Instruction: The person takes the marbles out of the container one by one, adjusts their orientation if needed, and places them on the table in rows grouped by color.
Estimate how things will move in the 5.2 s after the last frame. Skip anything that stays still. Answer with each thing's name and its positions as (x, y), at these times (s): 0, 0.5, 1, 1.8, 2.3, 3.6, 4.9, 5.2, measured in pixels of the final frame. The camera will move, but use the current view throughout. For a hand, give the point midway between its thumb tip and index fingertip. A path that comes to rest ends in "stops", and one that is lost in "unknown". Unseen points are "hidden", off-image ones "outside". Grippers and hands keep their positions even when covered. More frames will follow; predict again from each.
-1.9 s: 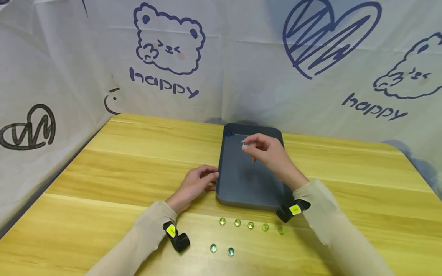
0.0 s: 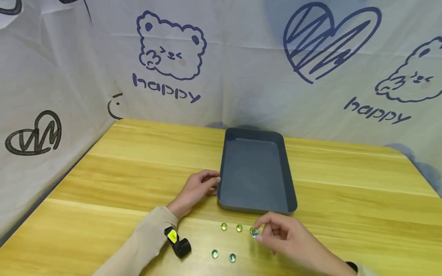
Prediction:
blue glass marble: (255, 233) (250, 248) (251, 260) stops
right hand: (253, 226) (247, 243) (246, 255) (246, 257) stops

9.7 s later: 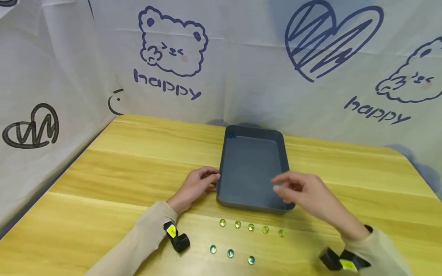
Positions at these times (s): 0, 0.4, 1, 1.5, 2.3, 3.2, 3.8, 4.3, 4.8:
blue glass marble: (234, 135) (234, 135) (234, 135) (234, 135) (229, 140) (236, 118) (247, 140) (256, 174) (261, 209)
right hand: (267, 183) (251, 130) (233, 133) (229, 136) (226, 138) (234, 120) (244, 141) (253, 173) (257, 206)

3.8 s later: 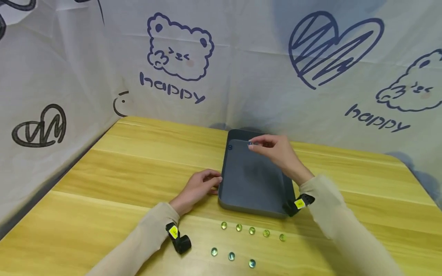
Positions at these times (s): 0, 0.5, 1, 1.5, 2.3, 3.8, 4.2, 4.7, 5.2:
blue glass marble: (251, 144) (260, 177) (264, 212) (263, 233) (270, 254) (270, 264) stops
right hand: (246, 144) (256, 176) (259, 208) (259, 227) (265, 248) (264, 260) (264, 259) (265, 258) (265, 254)

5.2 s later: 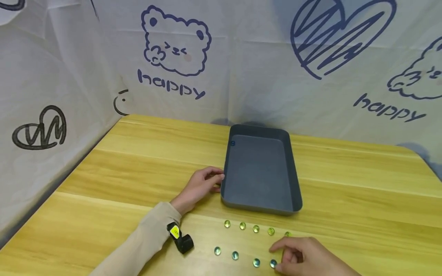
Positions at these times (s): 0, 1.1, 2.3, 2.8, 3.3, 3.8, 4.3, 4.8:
right hand: (268, 253) (274, 235) (281, 177) (265, 136) (248, 128) (232, 135) (231, 142) (231, 141)

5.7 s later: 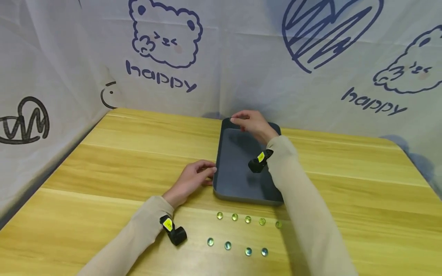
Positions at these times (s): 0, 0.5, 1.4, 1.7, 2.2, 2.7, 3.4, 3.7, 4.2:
blue glass marble: (232, 118) (235, 126) (251, 160) (256, 170) (260, 197) (273, 215) (283, 231) (284, 240) (283, 247)
right hand: (229, 121) (233, 128) (249, 160) (253, 168) (257, 193) (269, 209) (279, 225) (282, 233) (279, 240)

